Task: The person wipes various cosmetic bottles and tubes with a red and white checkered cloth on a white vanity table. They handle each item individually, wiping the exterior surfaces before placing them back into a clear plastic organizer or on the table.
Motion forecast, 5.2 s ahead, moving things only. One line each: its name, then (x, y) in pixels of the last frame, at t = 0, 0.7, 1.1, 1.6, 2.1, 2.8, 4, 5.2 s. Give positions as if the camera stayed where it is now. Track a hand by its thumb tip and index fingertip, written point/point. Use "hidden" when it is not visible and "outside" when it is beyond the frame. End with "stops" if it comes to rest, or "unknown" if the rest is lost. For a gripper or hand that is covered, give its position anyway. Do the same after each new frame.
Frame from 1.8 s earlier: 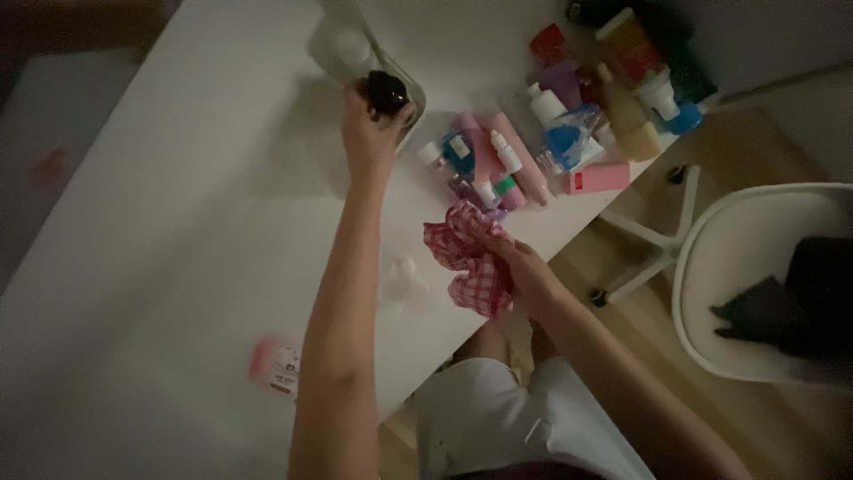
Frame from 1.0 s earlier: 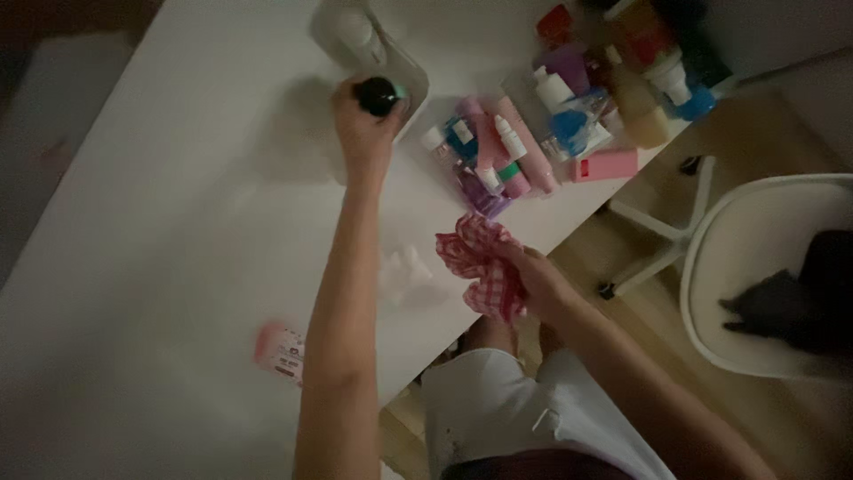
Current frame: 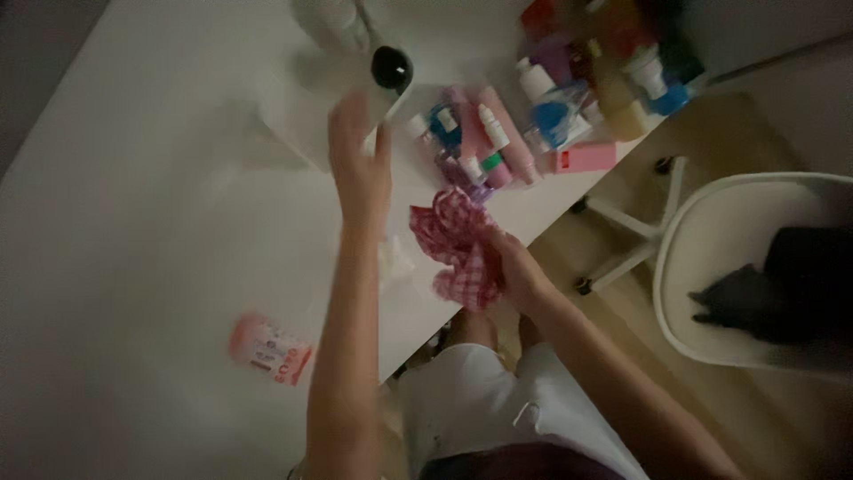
red and white checkered cloth: (458, 245) (525, 238) (508, 232) (439, 236) (471, 219) stops
purple tube with white cap: (450, 163) (450, 163) (416, 189) (383, 244) (339, 285) (341, 256) (404, 250) (358, 249)
white wet wipe: (393, 261) (393, 261) hidden hidden hidden (377, 234) (341, 244) (360, 322)
left hand: (387, 129)/(364, 100) (461, 168)/(435, 178) (416, 188)/(407, 185) (388, 274)/(360, 233) (325, 296)/(328, 273) (296, 269)/(299, 243) (384, 248)/(402, 216) (324, 234)/(347, 203)
right hand: (490, 224)/(463, 226) (557, 212)/(529, 214) (541, 204)/(512, 209) (461, 231)/(466, 207) (415, 298)/(401, 267) (402, 276)/(380, 246) (382, 225)/(372, 170) (406, 296)/(397, 246)

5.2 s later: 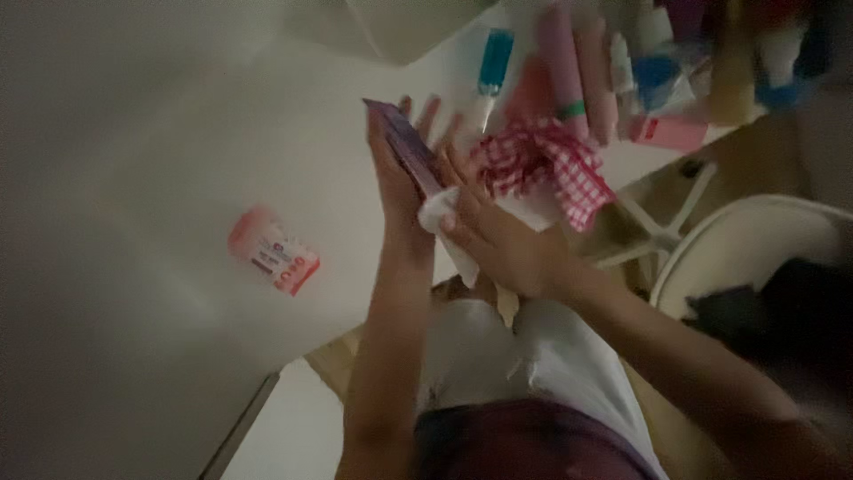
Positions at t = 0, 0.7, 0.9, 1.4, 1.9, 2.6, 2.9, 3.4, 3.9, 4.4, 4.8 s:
red and white checkered cloth: (549, 165) (549, 165) (549, 165) (549, 165) (523, 193) (498, 115) (503, 126) (540, 103) (566, 120) (515, 157) (488, 232)
purple tube with white cap: (408, 153) (397, 120) (366, 138) (367, 142) (433, 150) (510, 205) (492, 170) (522, 174) (535, 172) (504, 114) (459, 144)
white wet wipe: (445, 224) (480, 190) (467, 191) (432, 210) (398, 228) stops
left hand: (369, 124)/(398, 100) (446, 142)/(398, 121) (409, 149)/(374, 143) (360, 165)/(360, 137) (413, 159)/(424, 133) (478, 182)/(488, 164) (475, 190)/(493, 156) (510, 200)/(512, 202) (510, 197)/(515, 181) (474, 152)/(460, 144) (435, 123)/(434, 113)
right hand: (451, 220)/(454, 164) (476, 219)/(475, 188) (466, 183)/(457, 196) (437, 208)/(435, 172) (547, 190)/(550, 181) (485, 160)/(511, 87) (521, 140)/(507, 124) (569, 102)/(543, 104) (585, 117)/(559, 123) (500, 180)/(496, 164) (524, 168)/(486, 176)

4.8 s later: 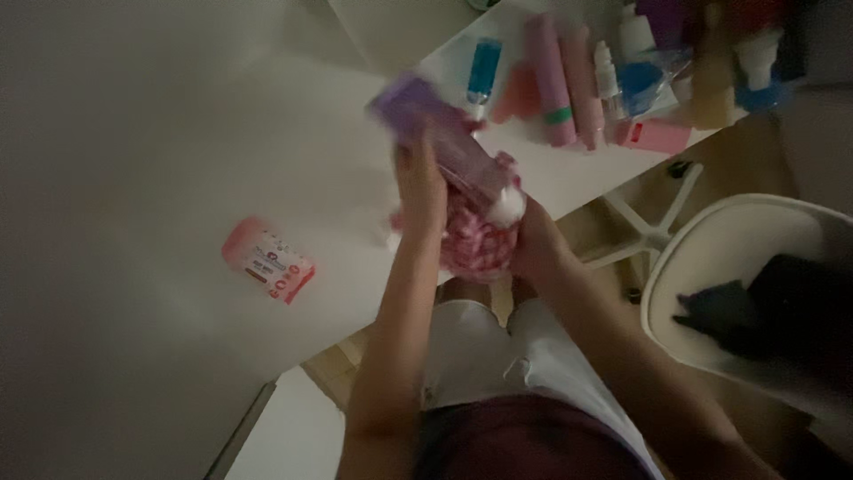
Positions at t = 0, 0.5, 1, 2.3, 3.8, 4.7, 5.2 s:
red and white checkered cloth: (476, 232) (496, 159) (507, 143) (422, 288) (466, 445) (428, 276) (579, 108)
purple tube with white cap: (446, 147) (432, 188) (481, 189) (412, 303) (461, 459) (438, 312) (527, 102)
left hand: (422, 126)/(422, 117) (428, 171)/(412, 149) (471, 168)/(427, 130) (496, 308)/(414, 312) outside (449, 322)/(427, 319) (519, 144)/(490, 147)
right hand: (510, 170)/(474, 178) (526, 174)/(485, 178) (509, 154)/(473, 167) (449, 278)/(449, 284) (439, 455)/(455, 449) (431, 266)/(442, 289) (586, 53)/(572, 69)

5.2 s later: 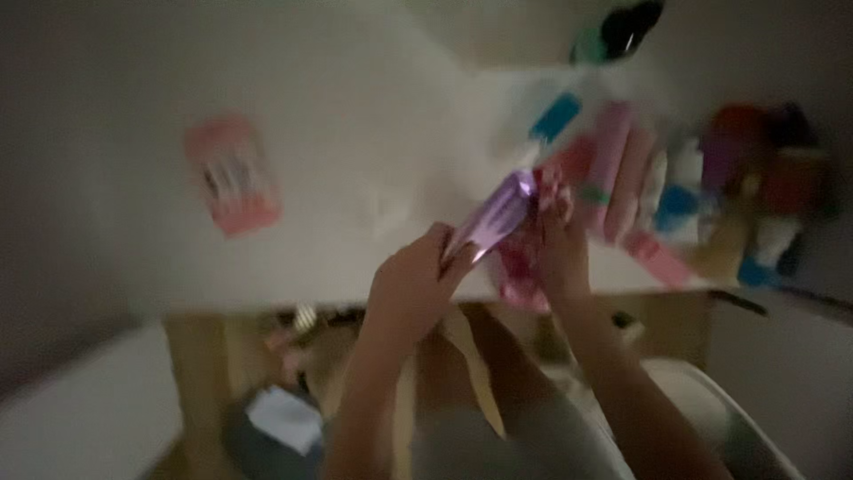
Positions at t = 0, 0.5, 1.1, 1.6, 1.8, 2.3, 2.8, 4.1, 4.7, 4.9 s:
red and white checkered cloth: (530, 247) (491, 187) (488, 147) (490, 143) (492, 141) (491, 147) (503, 167) (565, 179) (509, 186) (510, 176)
purple tube with white cap: (490, 221) outside outside outside outside outside outside outside outside hidden
tall pale yellow bottle: (721, 243) (721, 243) (721, 243) (721, 243) (721, 243) (721, 243) (721, 243) (711, 240) (750, 238) (590, 202)
left hand: (468, 250)/(445, 238) (523, 7)/outside outside outside outside (537, 20)/(544, 20) (511, 10)/outside (494, 183)/(479, 179) (467, 188)/(472, 171) (466, 192)/(470, 169)
right hand: (554, 209)/(539, 214) (483, 212)/(484, 194) (478, 182)/(478, 176) (481, 176)/(479, 175) (482, 175)/(482, 173) (486, 181)/(483, 179) (502, 184)/(497, 183) (672, 272)/(703, 278) (789, 263)/(804, 248) (644, 177)/(617, 171)

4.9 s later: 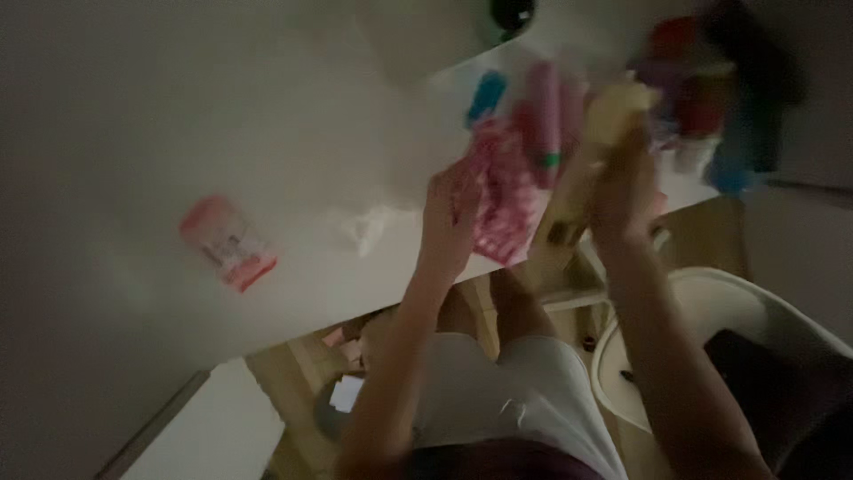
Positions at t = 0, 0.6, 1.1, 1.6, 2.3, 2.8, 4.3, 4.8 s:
red and white checkered cloth: (498, 193) (521, 161) (521, 161) (521, 161) (521, 161) (521, 161) (513, 209) (528, 163)
white wet wipe: (367, 228) (397, 218) (471, 221) (459, 127) (511, 293) hidden hidden (458, 200)
tall pale yellow bottle: (596, 171) (464, 210) (477, 190) (479, 248) (486, 194) (492, 190) (421, 227) (492, 145)
left hand: (465, 195)/(462, 169) (419, 231)/(398, 216) (521, 267)/(499, 232) (463, 160)/(446, 127) (475, 239)/(495, 232) (461, 236)/(483, 232) (418, 226)/(402, 198) (488, 214)/(493, 183)
right hand: (649, 123)/(619, 118) (477, 160)/(447, 188) (500, 184)/(485, 177) (511, 196)/(480, 191) (515, 165)/(511, 149) (476, 190)/(519, 156) (517, 217)/(513, 213) (514, 220)/(512, 180)

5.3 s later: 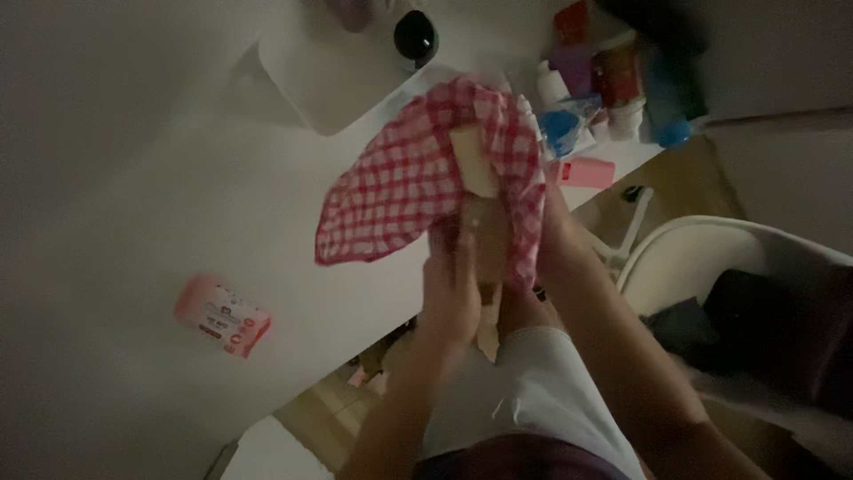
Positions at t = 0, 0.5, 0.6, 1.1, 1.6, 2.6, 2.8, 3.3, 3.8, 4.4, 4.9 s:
red and white checkered cloth: (433, 173) (505, 169) (505, 170) (490, 176) (481, 177) (461, 221) (470, 225) (476, 227) (451, 226) (448, 263) (490, 259)
tall pale yellow bottle: (481, 211) (484, 239) (486, 240) (474, 223) (457, 204) (419, 172) (449, 162) (430, 166) (407, 158) (451, 199) (445, 196)
left hand: (466, 234)/(461, 209) (456, 234)/(467, 215) (459, 240)/(467, 215) (466, 247)/(458, 229) (447, 219)/(423, 178) (441, 175)/(441, 156) (442, 181)/(454, 155) (424, 197)/(414, 162) (397, 188)/(432, 174) (382, 164)/(405, 143) (426, 174)/(419, 149)
right hand: (515, 140)/(481, 134) (541, 160)/(500, 157) (521, 173)/(507, 163) (521, 171)/(529, 135) (510, 192)/(490, 165) (460, 201)/(446, 196) (475, 187)/(467, 176) (495, 188)/(462, 188) (448, 253)/(442, 210) (465, 249)/(440, 237) (494, 199)/(480, 197)

